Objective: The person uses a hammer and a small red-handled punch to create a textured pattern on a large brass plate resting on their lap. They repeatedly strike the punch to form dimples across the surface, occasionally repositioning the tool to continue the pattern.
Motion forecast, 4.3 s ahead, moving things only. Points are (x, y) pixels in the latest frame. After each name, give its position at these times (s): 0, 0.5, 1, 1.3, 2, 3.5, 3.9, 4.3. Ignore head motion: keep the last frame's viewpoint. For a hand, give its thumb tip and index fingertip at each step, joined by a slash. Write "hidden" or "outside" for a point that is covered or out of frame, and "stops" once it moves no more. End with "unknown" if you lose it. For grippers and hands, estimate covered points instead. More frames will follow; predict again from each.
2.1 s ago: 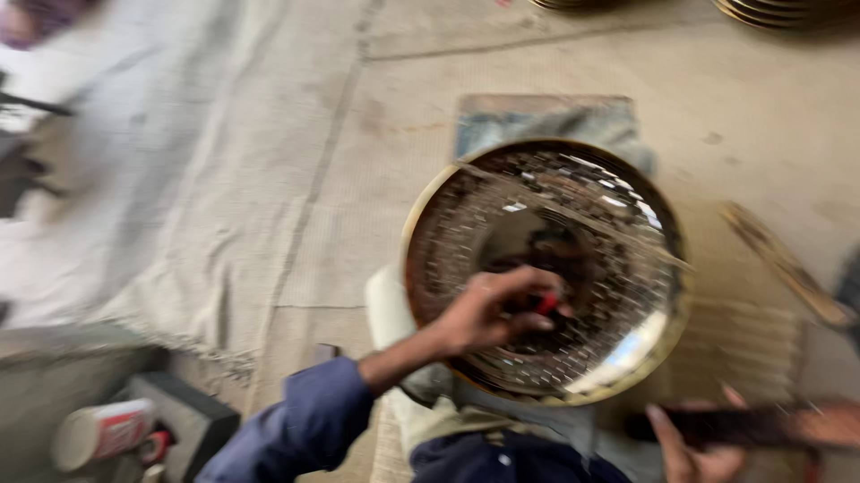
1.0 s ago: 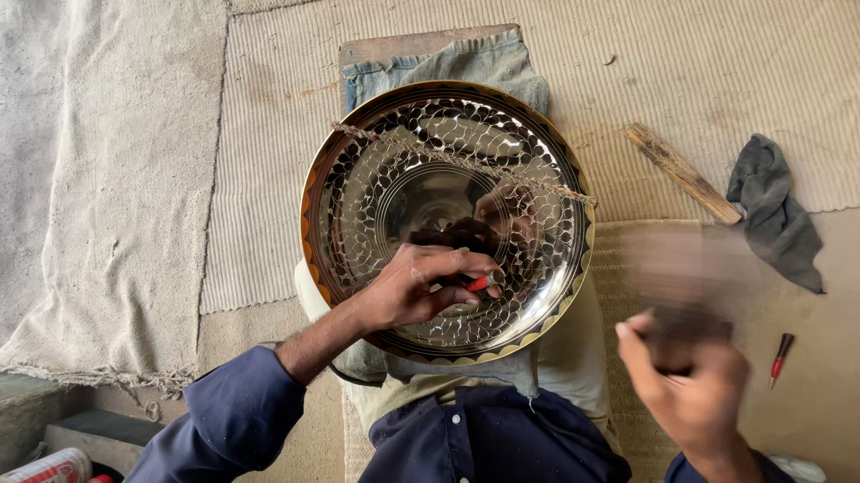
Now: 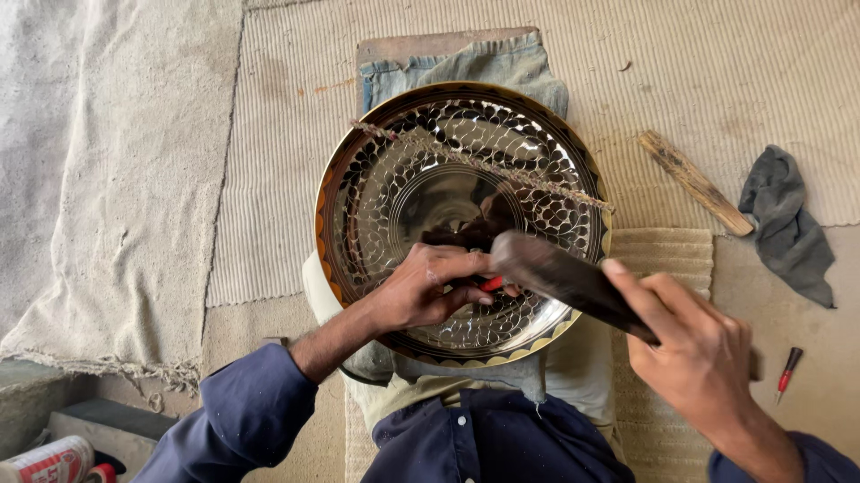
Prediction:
dark wooden mallet bar: (611, 301) (639, 286) (634, 312) (624, 311) (659, 297) (612, 296) (598, 297) (627, 276)
right hand: (630, 316)/(613, 256) (640, 326)/(636, 257) (656, 332)/(628, 268) (647, 329)/(642, 262) (604, 337)/(663, 300) (629, 327)/(640, 266) (622, 313)/(627, 265) (626, 309)/(658, 245)

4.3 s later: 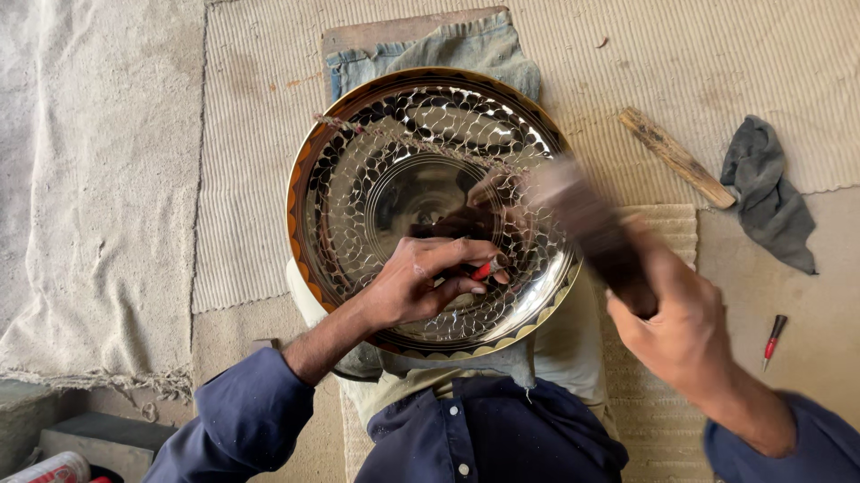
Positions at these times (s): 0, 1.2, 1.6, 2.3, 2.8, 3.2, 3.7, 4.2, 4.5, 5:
dark wooden mallet bar: (611, 255) (618, 287) (610, 271) (601, 240) (603, 249) (606, 247) (603, 220) (611, 257) (606, 229) (596, 259)
small red-handled punch: (484, 270) (478, 275) (457, 244) (470, 254) (470, 264) (472, 257) (476, 255) (478, 261) stops
left hand: (480, 292)/(493, 252) (480, 292)/(493, 262) (467, 259)/(460, 226) (478, 267)/(468, 239) (479, 270)/(473, 249) (481, 272)/(477, 244) (481, 271)/(479, 240) (485, 276)/(490, 252) stops
right hand: (613, 288)/(640, 222) (653, 304)/(608, 255) (633, 297)/(619, 233) (618, 243)/(614, 194) (607, 249)/(570, 212) (619, 240)/(576, 211) (626, 262)/(637, 187) (633, 255)/(579, 215) (631, 269)/(635, 192) (633, 269)/(608, 221)

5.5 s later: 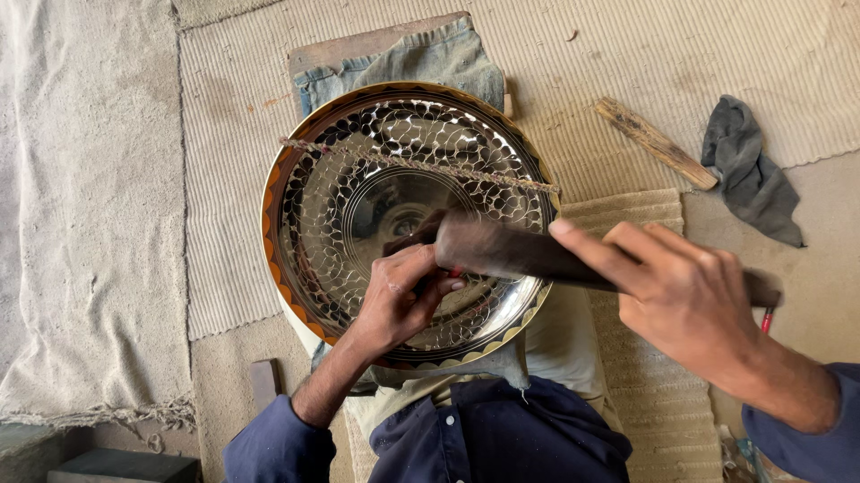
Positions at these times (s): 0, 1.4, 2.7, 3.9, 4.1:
dark wooden mallet bar: (594, 264) (567, 244) (647, 304) (638, 331) (625, 327)
small red-handled punch: (456, 274) (451, 266) hidden (470, 310) (469, 312)
left hand: (461, 283)/(460, 264) (456, 283)/(455, 248) (409, 410)/(416, 359) (470, 335)/(481, 290) (471, 335)/(485, 290)
right hand: (624, 262)/(570, 228) (587, 262)/(559, 208) (577, 307)/(606, 272) (595, 385)/(620, 350) (593, 383)/(630, 316)

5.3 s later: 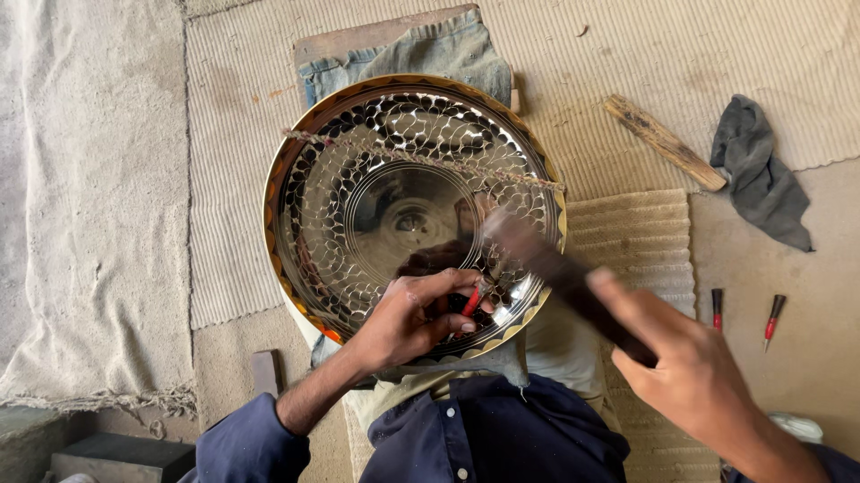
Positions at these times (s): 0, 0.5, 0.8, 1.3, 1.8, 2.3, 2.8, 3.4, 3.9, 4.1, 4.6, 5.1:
dark wooden mallet bar: (591, 302) (587, 305) (580, 307) (574, 302) (675, 242) (583, 300) (582, 293) (588, 285) (591, 288) (593, 292) (616, 309) (599, 293)
right hand: (611, 352)/(604, 270) (623, 350)/(590, 283) (610, 345)/(601, 267) (597, 341)/(588, 269) (623, 313)/(670, 231) (611, 324)/(587, 264) (619, 325)/(596, 255) (615, 324)/(599, 252) (619, 329)/(610, 245) (619, 332)/(606, 247) (641, 328)/(599, 269) (620, 329)/(617, 257)

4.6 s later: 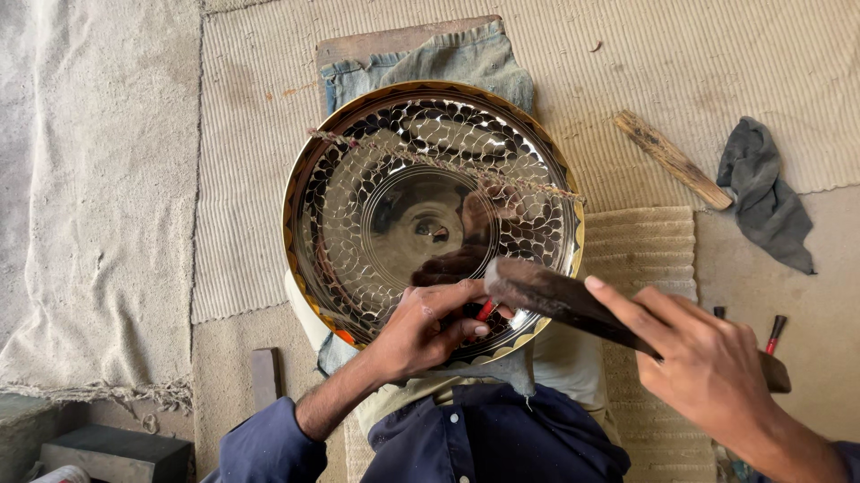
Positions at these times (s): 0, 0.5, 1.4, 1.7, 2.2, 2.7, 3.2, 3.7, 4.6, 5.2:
dark wooden mallet bar: (621, 322) (606, 306) (602, 311) (602, 301) (689, 253) (621, 264) (610, 304) (601, 300) (599, 292) (618, 271)
right hand: (644, 342)/(605, 283) (625, 342)/(627, 271) (622, 349)/(614, 269) (620, 339)/(620, 262) (642, 317)/(695, 226) (625, 315)/(641, 231) (623, 323)/(598, 250) (635, 326)/(602, 266) (628, 324)/(604, 259) (622, 321)/(636, 237)

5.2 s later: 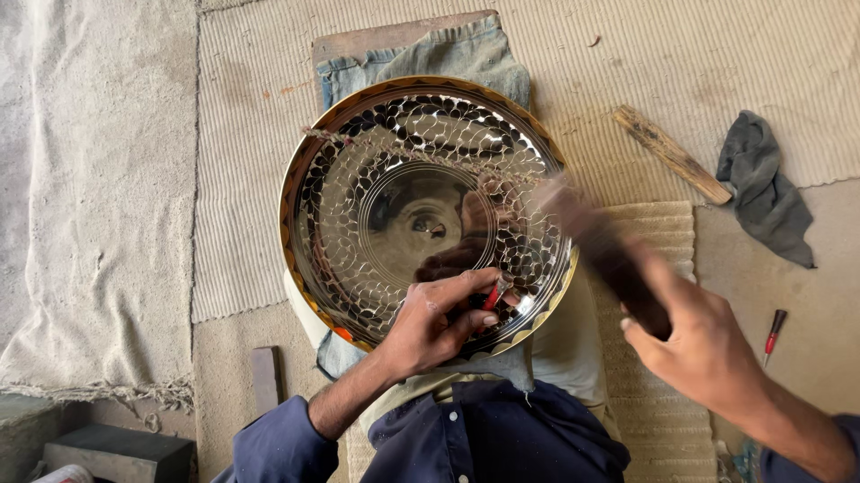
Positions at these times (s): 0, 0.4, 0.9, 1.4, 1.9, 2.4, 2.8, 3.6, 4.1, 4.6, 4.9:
dark wooden mallet bar: (618, 268) (634, 261) (620, 307) (634, 322) (650, 286) (665, 233) (619, 259) (616, 286) (608, 279) (619, 268) (682, 199)
small red-handled punch: (492, 298) (492, 299) (494, 303) (458, 269) (485, 288) (492, 289) (496, 288) (498, 291) (496, 292) (495, 283) (498, 282)
left hand: (491, 321)/(497, 271) (490, 321)/(496, 272) (492, 323)/(500, 276) (468, 289)/(467, 249) (496, 314)/(489, 261) (497, 315)/(496, 260) (500, 313)/(501, 260) (500, 315)/(503, 263) (498, 315)/(504, 265) (506, 306)/(498, 254) (508, 304)/(500, 256)
right hand: (621, 319)/(636, 234) (627, 320)/(649, 231) (639, 320)/(593, 257) (582, 336)/(603, 329) (605, 344)/(626, 321) (633, 312)/(662, 233) (636, 308)/(634, 215) (655, 308)/(594, 254) (641, 306)/(609, 242) (646, 297)/(629, 231) (656, 290)/(695, 173)

